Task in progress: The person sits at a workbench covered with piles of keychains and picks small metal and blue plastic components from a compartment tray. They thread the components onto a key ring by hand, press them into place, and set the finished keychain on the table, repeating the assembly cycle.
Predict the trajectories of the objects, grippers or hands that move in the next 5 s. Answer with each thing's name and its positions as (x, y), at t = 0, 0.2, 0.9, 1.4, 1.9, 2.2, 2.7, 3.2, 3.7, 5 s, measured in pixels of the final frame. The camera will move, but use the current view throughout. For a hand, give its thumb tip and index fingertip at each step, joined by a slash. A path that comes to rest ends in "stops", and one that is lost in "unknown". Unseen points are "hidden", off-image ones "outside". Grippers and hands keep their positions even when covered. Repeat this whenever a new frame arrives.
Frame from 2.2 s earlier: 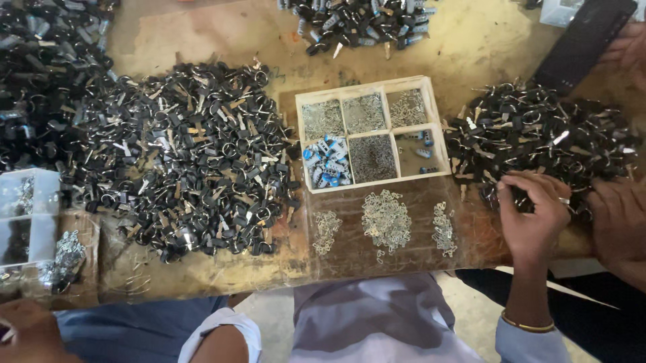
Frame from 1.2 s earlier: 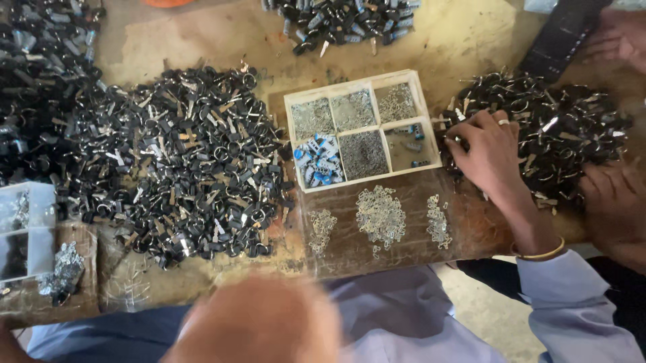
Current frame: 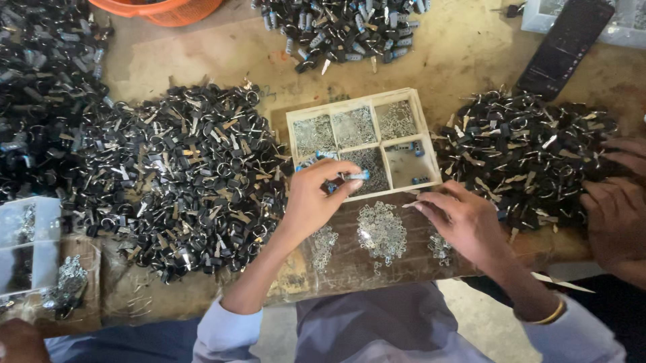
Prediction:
blue-tipped metal lock cylinder: (356, 175) (346, 174) (354, 176) (358, 185) (363, 180) (362, 186) stops
left hand: (360, 183)/(358, 168) (348, 182)/(345, 167) (354, 185)/(348, 172) (360, 193)/(352, 179) (363, 192)/(355, 180) stops
right hand: (419, 207)/(422, 195) (399, 193)/(397, 185) (376, 168)/(379, 161) (371, 184)/(362, 178) (378, 172)/(374, 163) (370, 183)/(362, 177) (380, 184)/(365, 178) (382, 179)/(380, 167) (384, 169)/(384, 160) (374, 182)/(371, 175)

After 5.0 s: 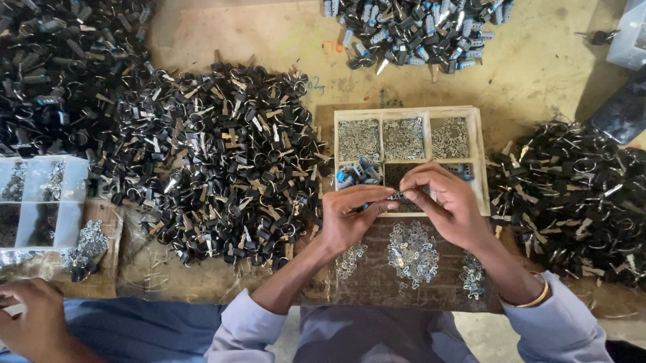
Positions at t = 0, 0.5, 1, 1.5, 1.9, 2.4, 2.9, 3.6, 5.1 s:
blue-tipped metal lock cylinder: (396, 195) (398, 192) (398, 192) (394, 194) (398, 192) (398, 192) (395, 195) (382, 194) (386, 297)
left hand: (387, 203)/(388, 191) (387, 201)/(387, 192) (388, 202)/(387, 193) (387, 203)/(387, 195) (387, 202)/(386, 194) (388, 202)/(387, 195) (388, 203)/(387, 195) (373, 205)/(368, 196) (376, 306)/(379, 297)
right hand: (406, 194)/(405, 186) (408, 192)/(402, 183) (412, 183)/(416, 179) (405, 197)/(401, 189) (413, 189)/(415, 181) (414, 189)/(418, 181) (411, 199)/(398, 187) (449, 249)/(455, 242) (398, 307)/(396, 296)

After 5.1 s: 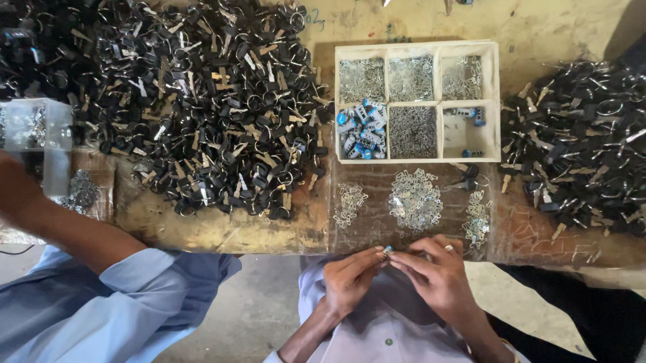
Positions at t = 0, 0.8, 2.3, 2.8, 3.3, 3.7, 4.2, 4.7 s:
blue-tipped metal lock cylinder: (386, 252) (384, 250) (368, 250) (381, 247) (363, 246) (354, 245) (372, 246) (377, 246)
left hand: (375, 261)/(378, 252) (381, 261)/(377, 247) (366, 261)/(363, 249) (377, 260)/(374, 247) (359, 259)/(356, 245) (352, 256)/(346, 242) (369, 258)/(364, 244) (374, 259)/(370, 244)
right hand: (397, 262)/(396, 251) (399, 259)/(401, 251) (426, 269)/(429, 262) (391, 256)/(392, 246) (383, 231)/(380, 214) (384, 246)/(390, 213) (396, 265)/(394, 256) (384, 254)/(389, 243)

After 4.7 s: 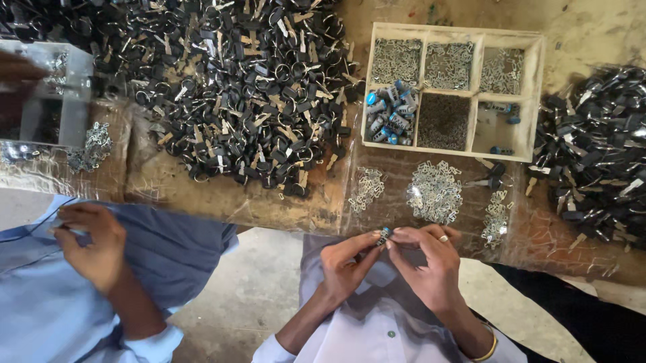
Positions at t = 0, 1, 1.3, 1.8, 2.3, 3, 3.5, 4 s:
blue-tipped metal lock cylinder: (384, 236) (372, 237) (380, 238) (388, 237) (391, 236) (358, 233) (355, 232) (374, 236)
left hand: (378, 248)/(377, 234) (368, 248)/(365, 232) (377, 249)/(374, 233) (382, 249)/(381, 233) (384, 249)/(382, 234) (356, 244)/(352, 231) (354, 243)/(349, 229) (372, 249)/(369, 234)
right hand: (390, 244)/(397, 234) (402, 254)/(403, 238) (408, 251)/(409, 243) (395, 247)/(399, 239) (398, 248)/(408, 237) (378, 243)/(377, 226) (377, 251)/(378, 220) (404, 244)/(399, 233)

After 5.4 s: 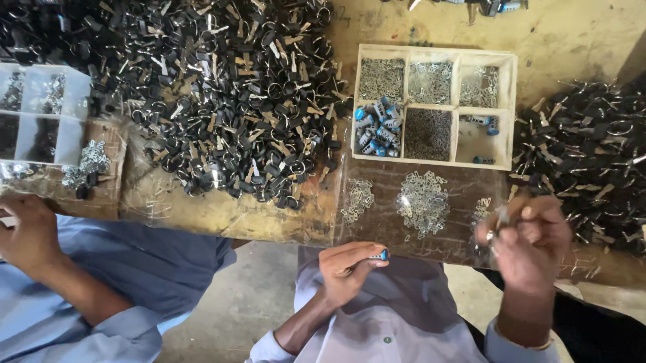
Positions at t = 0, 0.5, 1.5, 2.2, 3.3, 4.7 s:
black-headed keys on a ring: (497, 226) (399, 259) hidden hidden hidden hidden
blue-tipped metal lock cylinder: hidden hidden hidden hidden (399, 138) (406, 149)
black-headed keys on a ring: hidden hidden (533, 167) (528, 195) hidden hidden
left hand: (369, 257)/(378, 248) (368, 255)/(377, 247) (429, 184)/(434, 167) (461, 132)/(468, 127) (395, 146)/(397, 131) (406, 157)/(403, 142)
right hand: (508, 234)/(519, 220) (398, 264)/(394, 252) (512, 154)/(522, 150) (517, 200)/(526, 210) (422, 143)/(428, 135) (418, 151)/(412, 141)

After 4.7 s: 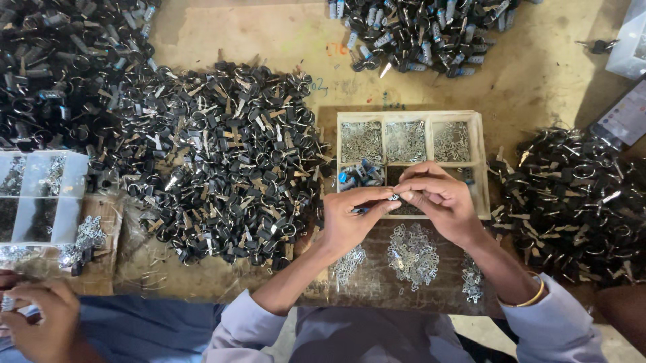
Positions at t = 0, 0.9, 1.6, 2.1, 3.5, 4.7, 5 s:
blue-tipped metal lock cylinder: (394, 197) (399, 190) (392, 196) (399, 192) (402, 197) (407, 196) (399, 201)
right hand: (406, 197)/(399, 189) (412, 191)/(410, 183) (407, 200)/(401, 189) (414, 194)/(412, 185) (412, 196)/(407, 189) (423, 192)/(423, 184) (409, 201)/(403, 191)

